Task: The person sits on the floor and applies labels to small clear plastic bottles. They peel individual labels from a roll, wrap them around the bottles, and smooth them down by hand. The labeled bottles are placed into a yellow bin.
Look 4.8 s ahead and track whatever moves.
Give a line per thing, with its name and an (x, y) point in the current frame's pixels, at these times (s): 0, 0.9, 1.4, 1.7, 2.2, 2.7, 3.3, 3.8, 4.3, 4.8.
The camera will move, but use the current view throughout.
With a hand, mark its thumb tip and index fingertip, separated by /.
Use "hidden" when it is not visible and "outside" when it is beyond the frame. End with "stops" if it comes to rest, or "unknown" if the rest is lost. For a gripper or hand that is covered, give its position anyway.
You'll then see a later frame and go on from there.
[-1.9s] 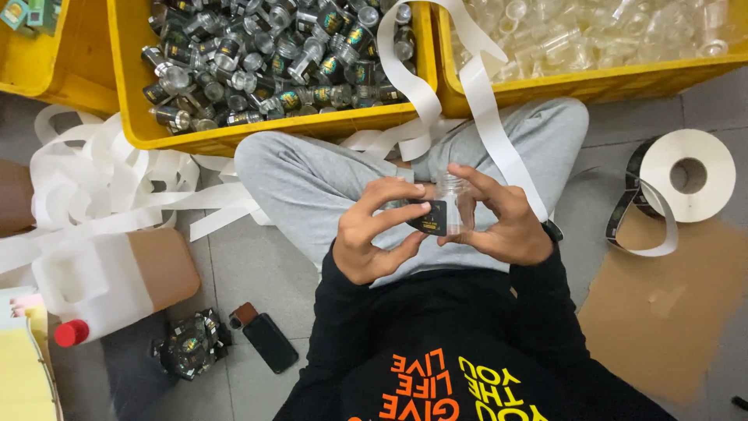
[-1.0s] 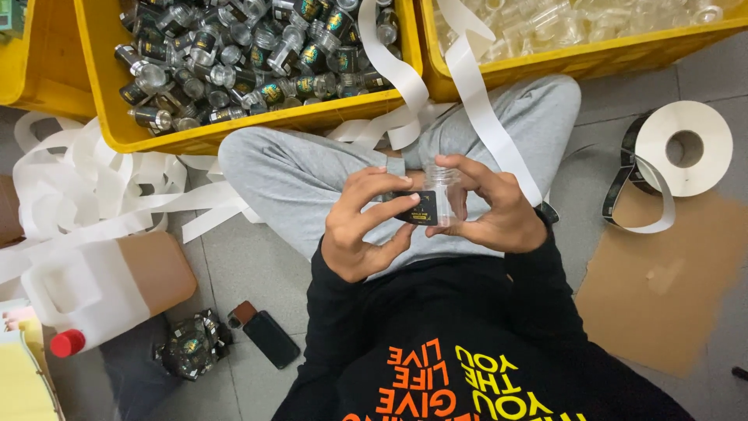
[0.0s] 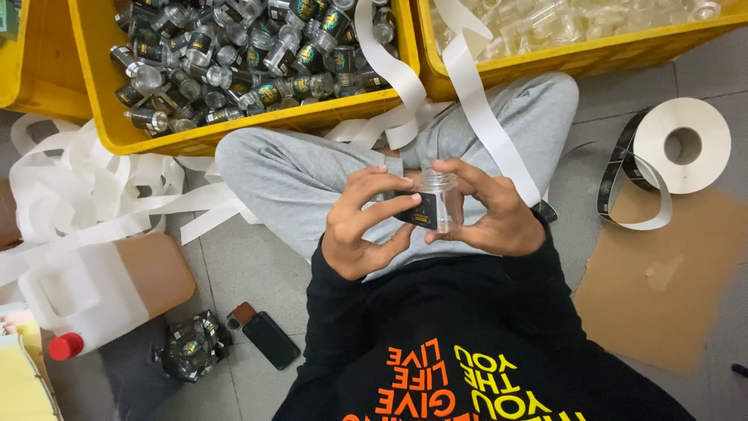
small clear plastic bottle: (441, 201) (449, 206) (440, 205) (445, 201) (455, 205) (452, 179) (496, 139) (472, 159) (465, 169) (463, 162)
black printed label: (415, 209) (424, 212) (426, 212) (424, 207) (432, 210) (412, 192) (372, 250) (409, 218) (403, 200) (400, 232)
left hand: (414, 218)/(421, 199) (385, 194)/(396, 199) (406, 186)/(395, 195) (397, 182)/(386, 193) (406, 184)/(389, 197) (386, 192)/(363, 210) (337, 270)/(316, 267) (377, 215)/(346, 217) (370, 197)/(344, 204) (363, 230)/(333, 232)
right hand: (430, 234)/(434, 156) (438, 240)/(448, 164) (438, 249)/(445, 166) (443, 247)/(449, 160) (452, 250)/(460, 167) (438, 199)/(455, 146) (467, 164)/(507, 93) (456, 193)/(483, 116) (445, 208)/(474, 127) (447, 188)/(477, 123)

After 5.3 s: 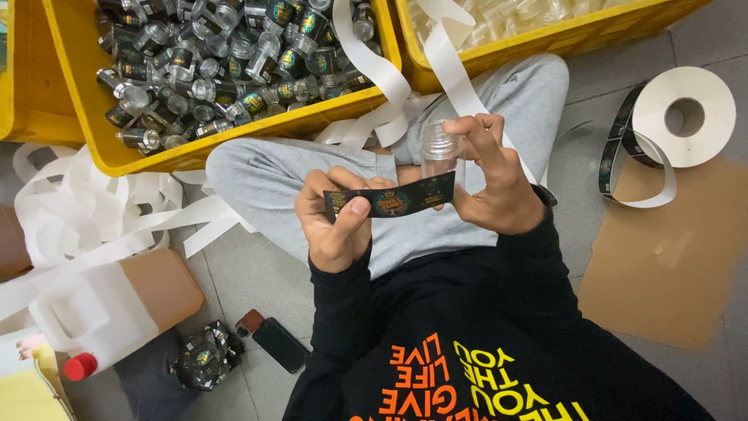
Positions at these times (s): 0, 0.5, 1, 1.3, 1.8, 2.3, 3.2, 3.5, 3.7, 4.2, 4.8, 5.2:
small clear plastic bottle: (441, 160) (440, 166) (417, 185) (416, 203) (424, 188) (420, 180) (447, 246) (474, 216) (474, 197) (446, 209) (439, 206) (433, 209)
black printed label: (390, 200) (388, 192) (392, 185) (405, 211) (415, 199) (405, 194) (449, 262) (477, 231) (479, 211) (453, 220) (444, 216) (438, 218)
left hand: (359, 200)/(331, 207) (356, 189)/(331, 202) (373, 164)/(355, 177) (394, 172)/(380, 179) (401, 174)/(382, 185) (393, 190)/(365, 202) (431, 214)/(432, 203) (394, 200)/(425, 179) (405, 224)/(420, 177) (401, 173)/(376, 151) (421, 230)/(372, 144) (438, 266)/(390, 166)
right hand: (428, 178)/(443, 121) (428, 194)/(445, 127) (405, 228)/(415, 145) (411, 250)/(412, 173) (408, 223)/(422, 144) (410, 178)/(406, 142) (434, 278)/(425, 231) (500, 259)/(442, 185) (481, 226)/(437, 157) (486, 241)/(412, 198) (443, 261)/(409, 164) (449, 266)/(401, 170)

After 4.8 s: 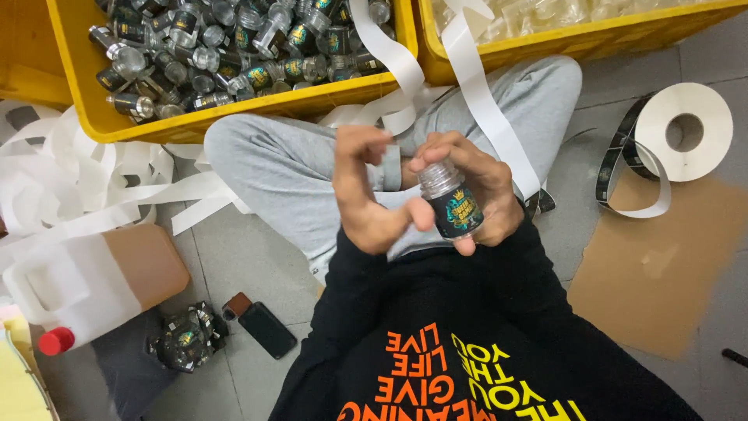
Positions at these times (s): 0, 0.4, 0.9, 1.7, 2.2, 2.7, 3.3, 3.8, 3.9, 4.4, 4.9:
small clear plastic bottle: (451, 201) (446, 204) (432, 209) (432, 210) (422, 212) (420, 204) (427, 204) (422, 203) (420, 201) (425, 209) (426, 209)
black printed label: (456, 212) (451, 213) (434, 219) (435, 219) (425, 221) (421, 214) (425, 210) (420, 209) (418, 209) (424, 217) (428, 217)
left hand: (438, 225)/(389, 131) (453, 263)/(408, 155) (447, 261)/(403, 147) (428, 237)/(397, 140) (430, 229)/(389, 136) (442, 228)/(398, 132) (416, 221)/(417, 155) (440, 242)/(421, 163) (431, 213)/(417, 161) (426, 217)/(423, 166) (442, 252)/(426, 172)
right hand: (452, 258)/(423, 155) (459, 263)/(415, 160) (422, 261)/(414, 160) (409, 252)/(413, 162) (408, 248)/(411, 170) (403, 225)/(403, 166) (408, 255)/(429, 154) (417, 232)/(506, 125) (408, 241)/(499, 130) (420, 252)/(511, 129) (431, 258)/(516, 116)

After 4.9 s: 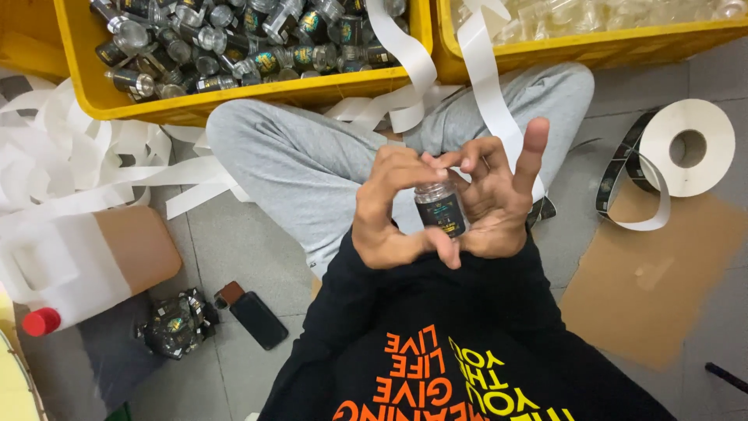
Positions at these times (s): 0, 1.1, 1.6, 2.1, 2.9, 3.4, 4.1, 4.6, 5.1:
small clear plastic bottle: (439, 208) (428, 204) (426, 205) (422, 210) (426, 210) (426, 209) (424, 209) (430, 209) (425, 215)
black printed label: (442, 216) (431, 213) (427, 213) (424, 220) (428, 220) (428, 219) (427, 220) (433, 219) (426, 226)
left hand: (456, 254)/(444, 170) (430, 212)/(438, 167) (450, 244)/(440, 163) (416, 199)/(429, 169) (429, 222)/(432, 173) (432, 227)/(424, 163) (424, 210)/(428, 171) (442, 256)/(440, 168) (434, 235)/(435, 174)
right hand: (440, 258)/(538, 119) (425, 257)/(507, 128) (416, 251)/(431, 161) (422, 266)/(423, 165) (424, 265)/(421, 168) (424, 261)/(424, 173) (414, 257)/(421, 173) (433, 257)/(429, 169) (408, 243)/(424, 187)

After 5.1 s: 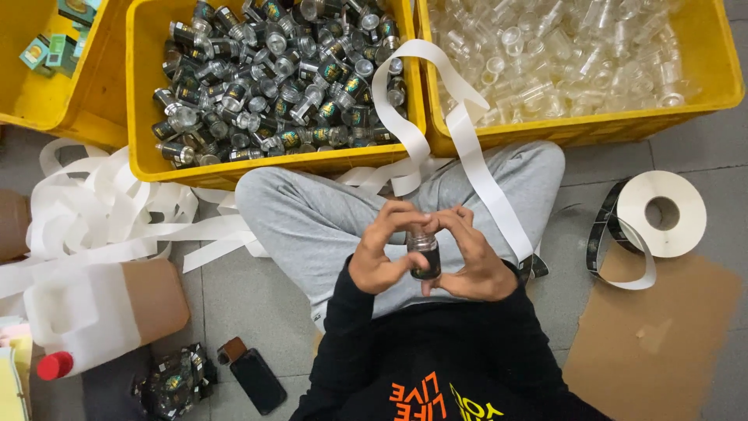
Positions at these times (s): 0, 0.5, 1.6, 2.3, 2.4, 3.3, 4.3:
small clear plastic bottle: (423, 253) (427, 249) (431, 249) (433, 248) (433, 249) (442, 240) (399, 212)
black printed label: (424, 262) (429, 257) (431, 257) (435, 256) (435, 258) (445, 245) (406, 212)
left hand: (431, 268)/(430, 217) (430, 290)/(434, 214) (443, 279)/(438, 212) (443, 275)/(439, 208) (431, 247)/(438, 209) (420, 274)/(422, 198) (396, 217)/(391, 199)
right hand: (409, 279)/(422, 230) (424, 293)/(424, 219) (417, 292)/(428, 224) (431, 291)/(436, 224) (428, 289)/(436, 222) (468, 278)/(426, 206) (461, 214)/(442, 195)

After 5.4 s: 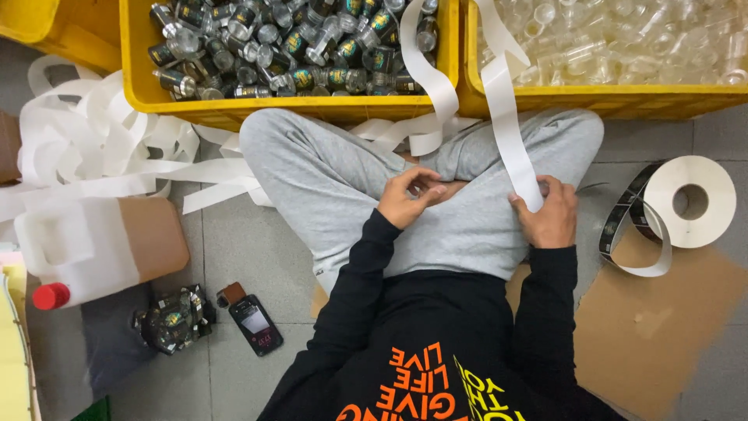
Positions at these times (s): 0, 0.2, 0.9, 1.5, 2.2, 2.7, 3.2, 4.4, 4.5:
long white backing strip with black labels: (521, 175) (499, 183) (457, 218) (432, 198) (429, 187) (455, 211) (460, 209) (467, 216) (467, 216)
left hand: (445, 191)/(439, 178) (460, 198)/(454, 183) (458, 215)/(457, 194) (396, 183)/(393, 166) (396, 188)/(389, 181) (446, 242)/(467, 206) (462, 228)/(468, 200) (444, 218)/(472, 216) (442, 217)/(471, 214)
right hand: (512, 199)/(541, 181) (494, 196)/(513, 179) (461, 229)/(481, 192) (486, 239)/(493, 214) (495, 240)/(496, 237) (479, 229)/(482, 227) (472, 220)/(477, 219) (479, 225)/(483, 225) (479, 226)/(483, 224)

